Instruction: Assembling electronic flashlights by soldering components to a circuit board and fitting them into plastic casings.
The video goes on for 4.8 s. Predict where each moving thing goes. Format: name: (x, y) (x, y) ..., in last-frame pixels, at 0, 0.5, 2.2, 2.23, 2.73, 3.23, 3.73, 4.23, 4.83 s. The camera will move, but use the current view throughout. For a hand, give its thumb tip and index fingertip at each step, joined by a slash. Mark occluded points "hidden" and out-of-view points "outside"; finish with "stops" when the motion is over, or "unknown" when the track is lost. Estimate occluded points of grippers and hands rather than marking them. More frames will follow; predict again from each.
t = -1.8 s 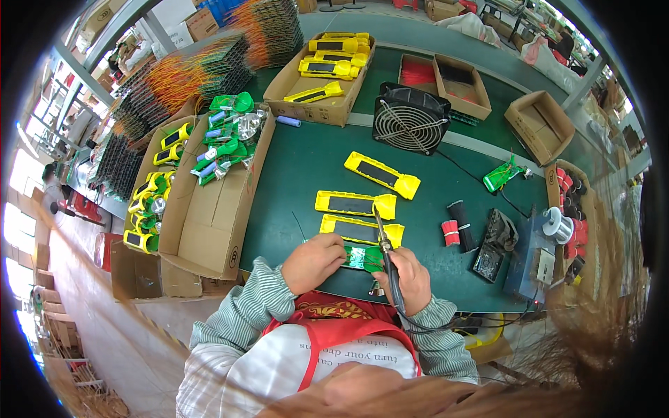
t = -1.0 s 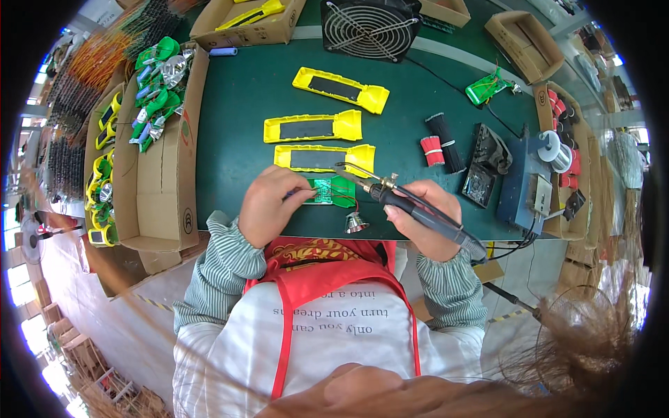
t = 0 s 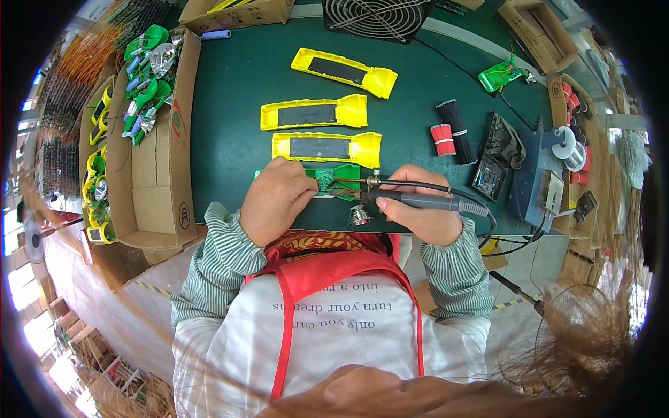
grey soldering iron: (410, 200) (422, 192) (402, 156) (401, 155) (401, 157) (396, 161) (386, 152) (375, 156) (411, 177)
yellow flashlight casing: (326, 147) (326, 147) (326, 147) (326, 147) (326, 147) (326, 147) (326, 147) (324, 149) (328, 164)
left hand: (310, 194)/(312, 191) (308, 194)/(309, 189) (346, 188)/(347, 174) (349, 190)/(348, 178) (352, 196)/(347, 188) (343, 185)/(346, 176) (328, 162)/(335, 156) (306, 160)/(303, 156) (294, 167)/(291, 164)
right hand: (380, 204)/(385, 192) (393, 198)/(397, 186) (371, 150)/(387, 129) (372, 151)/(387, 130) (379, 160)/(389, 140) (371, 157)/(383, 136) (368, 162)/(378, 139) (354, 161)/(365, 132) (378, 176)/(388, 156)

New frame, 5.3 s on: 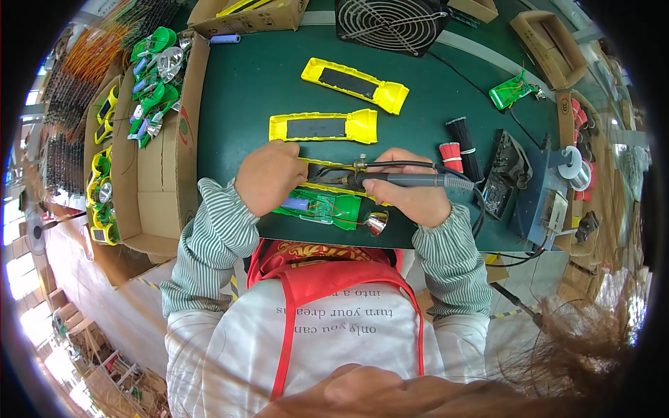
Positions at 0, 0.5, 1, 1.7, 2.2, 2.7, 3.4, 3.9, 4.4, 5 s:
grey soldering iron: (395, 180) (389, 177) (388, 177) (416, 177) (432, 186) (438, 192) (459, 187) (442, 172) stops
yellow flashlight casing: (328, 177) (327, 178) (328, 178) (334, 177) (337, 175) (345, 181) stops
left hand: (300, 180)/(296, 180) (300, 180)/(294, 182) (300, 182)/(295, 183) (298, 179)/(290, 181) (299, 176)/(295, 176) (318, 205)/(322, 196) (352, 190)/(352, 185) (349, 190)/(345, 188) stops
right hand: (366, 187)/(372, 178) (359, 184)/(364, 173) (356, 184)/(363, 175) (385, 181)/(388, 171) (400, 189)/(403, 178) (409, 192)/(413, 181) (435, 190)/(438, 178) (417, 183)/(420, 175) (412, 181)/(414, 173) (411, 182)/(414, 173)

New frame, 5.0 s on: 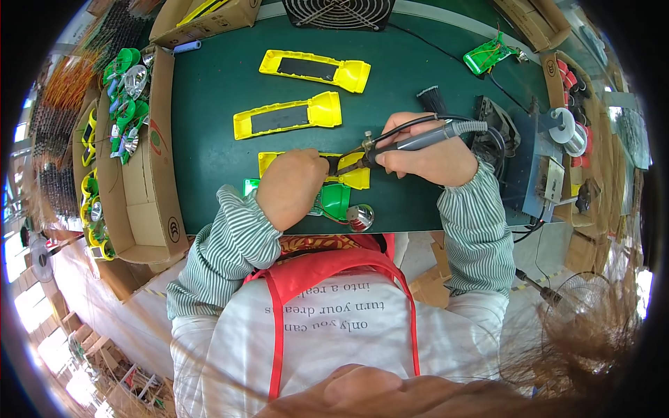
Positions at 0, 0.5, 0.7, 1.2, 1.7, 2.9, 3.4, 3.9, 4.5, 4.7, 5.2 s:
grey soldering iron: (408, 144) (428, 146) (415, 143) (370, 138) (345, 135) (388, 172) (389, 164) (365, 157) (326, 141) (318, 138) (346, 156)
green flashlight half with circuit board: (314, 201) (314, 201) (314, 201) (314, 201) (314, 201) (314, 201) (295, 204) (75, 171) (97, 159) (86, 168) (86, 168)
yellow flashlight casing: (315, 169) (315, 169) (315, 169) (315, 169) (315, 169) (293, 191) (293, 195) (69, 168) (92, 159) (83, 168) (83, 168)
left hand: (320, 176)/(316, 176) (320, 178)/(316, 178) (318, 179)/(316, 178) (317, 177)/(316, 176) (322, 177)/(321, 167) (277, 215)/(283, 176) (267, 211)/(268, 186) (76, 188)/(66, 169) (91, 180)/(89, 163) (87, 159)/(86, 143) (120, 141)/(118, 122)
right hand: (379, 161)/(384, 152) (402, 149)/(406, 137) (387, 145)/(393, 130) (339, 147)/(347, 117) (322, 149)/(329, 112) (362, 178)/(377, 142) (368, 176)/(377, 145) (347, 166)/(356, 133) (314, 156)/(321, 110) (315, 153)/(313, 112) (331, 163)/(328, 122)

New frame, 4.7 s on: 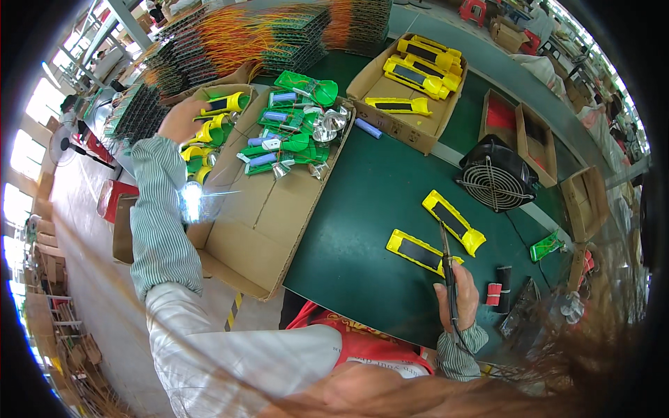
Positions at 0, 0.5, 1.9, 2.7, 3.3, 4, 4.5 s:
grey soldering iron: (450, 280) (458, 298) (477, 324) (475, 344) (458, 345) (457, 342) (464, 344)
green flashlight half with circuit board: (282, 143) (284, 136) (406, 305) stops
yellow flashlight casing: (422, 254) (422, 254) (414, 279) stops
left hand: (207, 127)/(215, 112) (260, 149)/(270, 131) (384, 306)/(395, 293) (407, 307)/(409, 304) (398, 310)/(403, 307) stops
right hand: (439, 286)/(458, 264) (443, 297)/(463, 275) (458, 327)/(482, 306) (460, 341)/(474, 330) (443, 342)/(450, 336) (442, 338)/(447, 333) (449, 341)/(454, 335)

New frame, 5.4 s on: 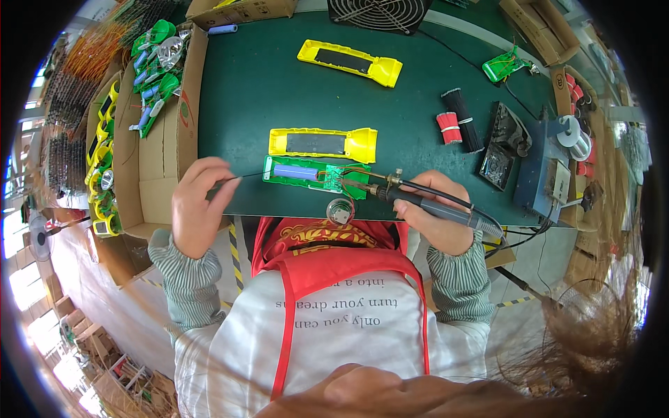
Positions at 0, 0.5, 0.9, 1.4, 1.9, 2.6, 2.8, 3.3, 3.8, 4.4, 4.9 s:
grey soldering iron: (426, 204) (426, 204) (415, 203) (415, 205) (435, 181) (420, 150) (430, 150) (433, 154) (428, 159) (393, 146) (376, 144)
left hand: (235, 184)/(232, 176) (319, 187)/(317, 180) (319, 189)/(319, 183) (318, 192)/(321, 187) (318, 191)/(316, 188) (342, 180)/(338, 174) (345, 180)/(343, 174) (314, 147)/(317, 146) (311, 154)/(311, 150) (284, 151)/(283, 149) (285, 149)/(283, 149)
right hand: (397, 205)/(405, 196) (399, 205)/(406, 195) (389, 205)/(398, 195) (390, 208)/(397, 196) (411, 180)/(416, 169) (400, 152)/(408, 138) (408, 151)/(415, 137) (410, 150)/(417, 141) (400, 155)/(407, 138) (364, 151)/(369, 140) (345, 149)/(350, 141)

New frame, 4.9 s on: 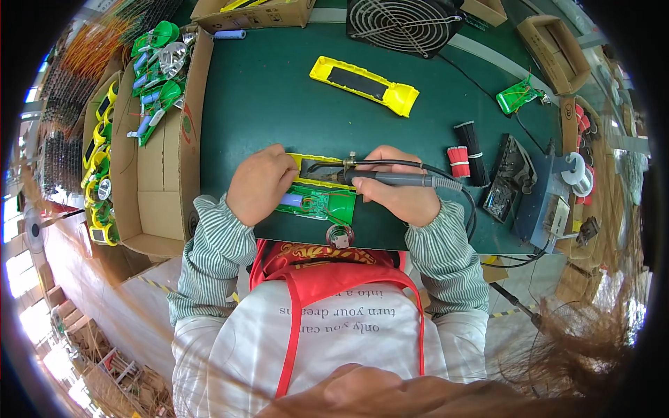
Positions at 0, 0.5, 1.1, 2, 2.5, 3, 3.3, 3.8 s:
grey soldering iron: (387, 179) (382, 177) (402, 180) (427, 187) (440, 186) (451, 187) (452, 182) (437, 174)
yellow flashlight casing: (322, 172) (321, 172) (324, 173) (333, 170) (337, 174) stops
left hand: (292, 174)/(289, 173) (293, 173)/(290, 173) (292, 174)/(290, 174) (291, 172)/(288, 171) (325, 198)/(327, 184) (348, 197)/(350, 190) (342, 184)/(342, 178) (337, 182)/(337, 180)
right hand: (356, 182)/(361, 173) (352, 183)/(355, 172) (371, 182)/(378, 171) (397, 188)/(403, 177) (410, 186)/(415, 175) (422, 183)/(427, 174) (427, 182)/(431, 174) (407, 183)/(412, 176)

